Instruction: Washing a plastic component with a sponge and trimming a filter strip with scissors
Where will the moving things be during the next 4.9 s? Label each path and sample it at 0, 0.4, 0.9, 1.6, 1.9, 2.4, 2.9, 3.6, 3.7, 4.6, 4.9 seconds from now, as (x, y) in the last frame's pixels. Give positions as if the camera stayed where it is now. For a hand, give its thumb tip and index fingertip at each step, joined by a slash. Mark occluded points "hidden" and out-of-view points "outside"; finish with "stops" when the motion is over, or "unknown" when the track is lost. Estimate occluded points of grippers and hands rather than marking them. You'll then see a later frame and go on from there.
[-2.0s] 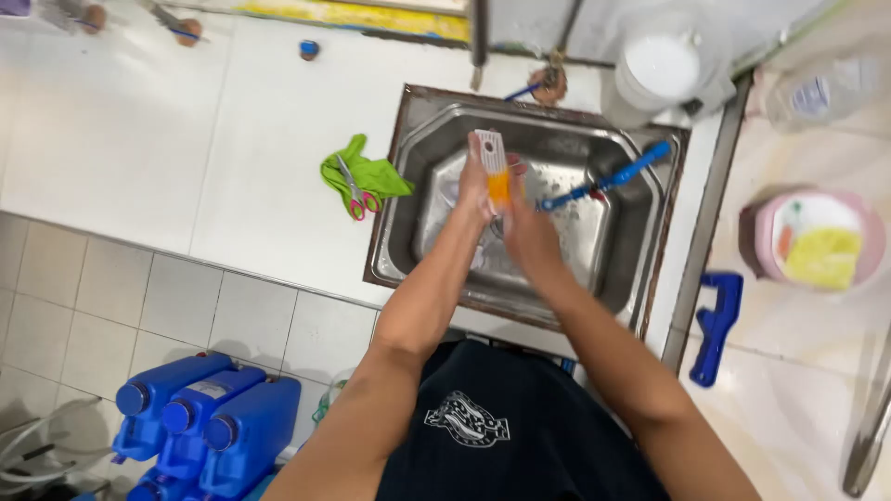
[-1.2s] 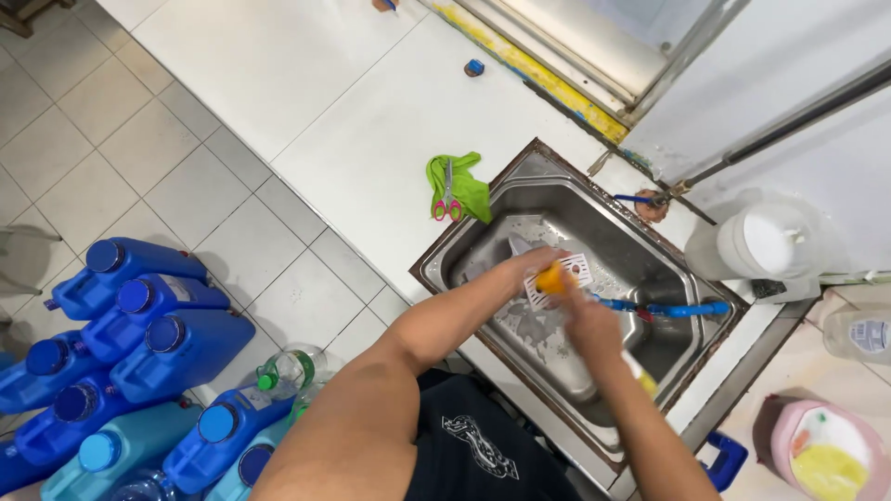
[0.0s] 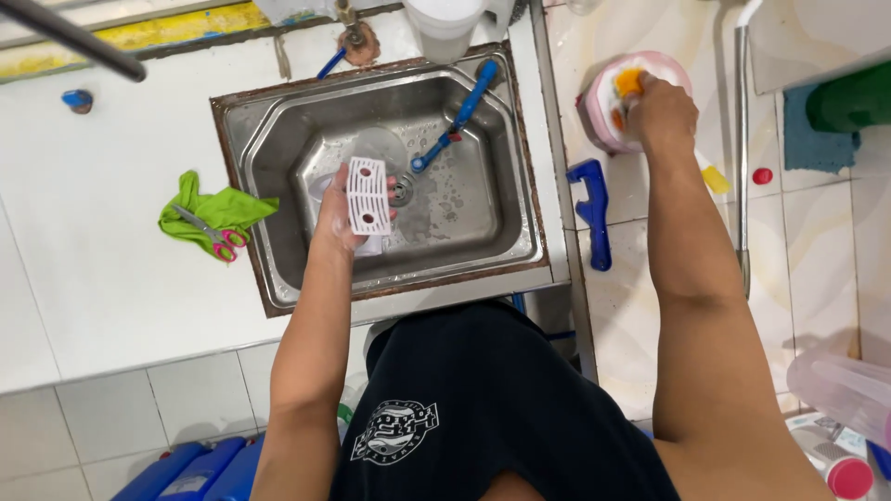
white slotted plastic plate: (368, 196) (389, 174) (363, 186) (377, 181) (368, 148) (388, 191) (394, 190) (376, 224) (360, 232) (306, 189) (248, 209)
orange sponge brush with white handle: (631, 84) (456, 122) (354, 162) (364, 178) (363, 211) (384, 139) (388, 173) (356, 185) (355, 184) (285, 163) (248, 178)
left hand: (344, 164)/(384, 168) (363, 138)/(408, 152) (352, 137)/(376, 152) (354, 139)/(378, 152) (347, 123)/(384, 133) (372, 149)/(406, 168) (388, 163)/(396, 167) (325, 164)/(348, 166) (326, 179)/(351, 169) (196, 137)/(243, 141) (128, 151)/(185, 159)
right hand: (641, 97)/(642, 76) (468, 140)/(470, 125) (362, 180)/(353, 146) (383, 189)/(362, 160) (381, 226)/(359, 198) (390, 161)/(382, 132) (393, 182)/(388, 155) (365, 207)/(353, 180) (367, 203)/(361, 182) (295, 179)/(290, 145) (243, 199)/(256, 152)

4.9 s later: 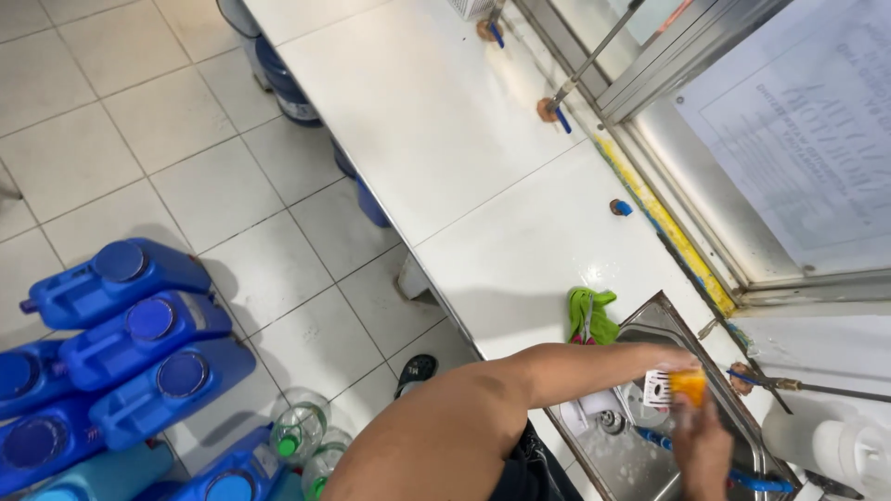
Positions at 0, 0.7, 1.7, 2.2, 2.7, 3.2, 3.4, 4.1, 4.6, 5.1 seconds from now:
white slotted plastic plate: (660, 388) (634, 397) (678, 462) (706, 447) (689, 443) outside outside (770, 482) (799, 483) (805, 484)
orange sponge brush with white handle: (688, 385) (660, 398) (737, 472) (717, 477) (730, 477) outside outside (766, 493) outside (787, 498)
left hand: (667, 300)/(665, 329) (692, 378)/(680, 396) (733, 461)/(694, 453) (736, 425)/(717, 445) (712, 417)/(707, 439) outside/(755, 471) outside/(781, 489) (825, 480)/(763, 438) (804, 469)/(804, 483) (812, 493)/(805, 486)
right hand: (683, 394)/(704, 383) (656, 412)/(674, 399) (731, 496)/(731, 479) (721, 498)/(706, 479) (733, 496)/(717, 474) outside/(797, 500) outside outside/(774, 479) outside outside/(781, 488)

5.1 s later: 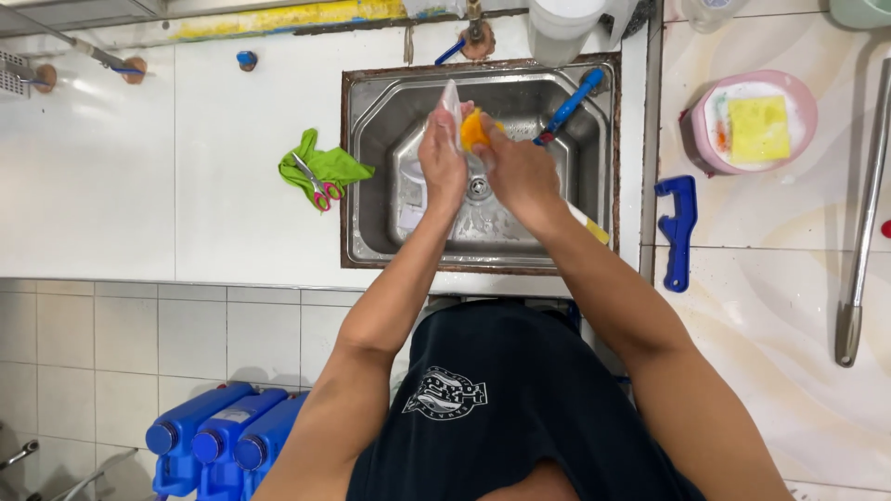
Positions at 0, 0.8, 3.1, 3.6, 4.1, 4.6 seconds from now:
white slotted plastic plate: (451, 111) (455, 118) (401, 213) (421, 189) (413, 200) (411, 185)
orange sponge brush with white handle: (476, 129) (508, 121) hidden hidden hidden hidden
yellow rectangular sponge: (759, 128) (759, 128) (759, 128) (767, 115) (781, 113) (694, 118)
small green scrubber: hidden hidden hidden (716, 141) (722, 101) (771, 117)
left hand: (446, 117)/(471, 105) (418, 102)/(467, 84) (404, 201)/(412, 198) (431, 180)/(427, 178) (423, 204)/(419, 183) (423, 184)/(429, 180)
right hand: (473, 151)/(477, 124) (503, 140)/(509, 114) unknown

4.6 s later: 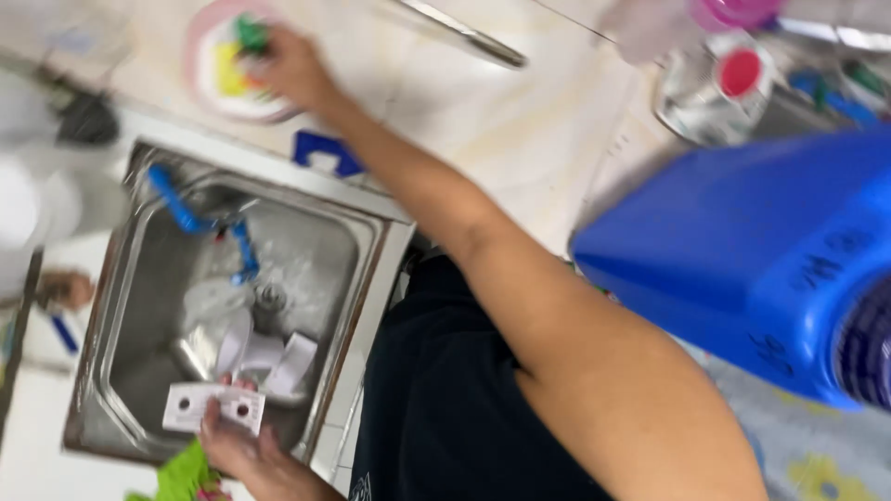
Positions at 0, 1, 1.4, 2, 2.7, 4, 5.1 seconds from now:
white slotted plastic plate: (213, 409) (235, 470) outside outside outside outside outside
pink-handled scissors: outside outside outside outside outside outside (201, 496)
small green scrubber: (251, 35) (231, 156) stops
left hand: (215, 397)/(219, 382) (242, 468)/(234, 458) outside outside outside outside outside
right hand: (246, 66)/(245, 32) (311, 119)/(284, 94) (266, 241)/(257, 239) (216, 454)/(202, 451) (155, 473)/(172, 471) (178, 493)/(208, 481) (202, 458)/(222, 450)

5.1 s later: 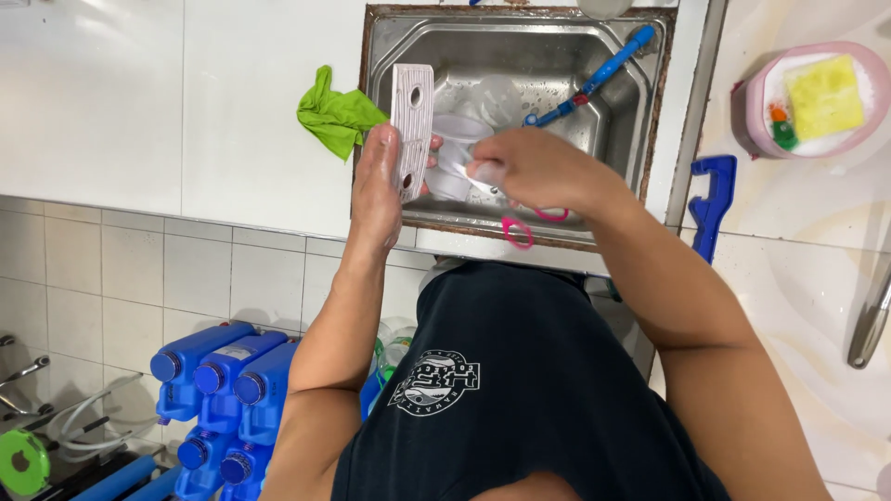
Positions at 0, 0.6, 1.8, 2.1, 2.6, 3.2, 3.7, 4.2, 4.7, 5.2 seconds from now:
white slotted plastic plate: (411, 131) (402, 126) (436, 89) (450, 98) (480, 91) (492, 111) (512, 114) (508, 110) (519, 104) (466, 91)
pink-handled scissors: (504, 199) (506, 190) (548, 169) (563, 164) (604, 160) (616, 161) (606, 136) (574, 150) (561, 131) (555, 117)
left hand: (387, 126)/(415, 124) (433, 155)/(419, 119) (492, 116)/(454, 88) (504, 131)/(470, 102) (522, 137)/(493, 103) (476, 107)/(500, 132) (532, 185)/(532, 133) (510, 185)/(516, 133) (507, 174)/(512, 122) (444, 69)/(460, 59)
right hand: (484, 174)/(481, 185) (473, 181)/(494, 179) (599, 236)/(546, 169) (617, 217)/(565, 144) (591, 154)/(568, 140) (583, 156)/(585, 140) (568, 158)/(562, 126) (584, 172)/(579, 166) (534, 167)/(562, 155) (559, 138)/(587, 145)

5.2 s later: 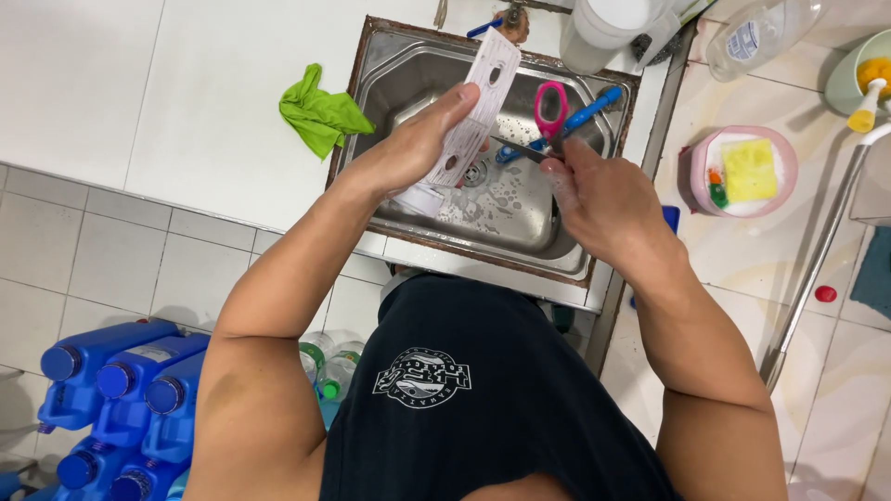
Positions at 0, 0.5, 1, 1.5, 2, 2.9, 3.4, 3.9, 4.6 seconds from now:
white slotted plastic plate: (473, 110) (467, 104) (452, 114) (453, 116) (457, 129) (459, 136) (465, 140) (457, 144) (466, 150)
pink-handled scissors: (546, 147) (511, 134) (489, 139) (506, 137) (508, 148) (504, 157) (506, 158) (495, 192) (500, 203)
left hand: (464, 85)/(467, 82) (458, 77)/(486, 89) (445, 88)/(456, 98) (450, 79)/(452, 112) (461, 92)/(460, 120) (468, 99)/(463, 136) (476, 109)/(472, 142) (468, 111)/(465, 153) (470, 115)/(467, 151)
right hand: (547, 167)/(569, 177) (512, 151)/(528, 150) (496, 160)/(510, 147) (513, 161)/(514, 157) (519, 169)/(517, 160) (521, 173)/(521, 173) (528, 180)/(525, 179) (534, 183)/(511, 180) (551, 205)/(518, 197)

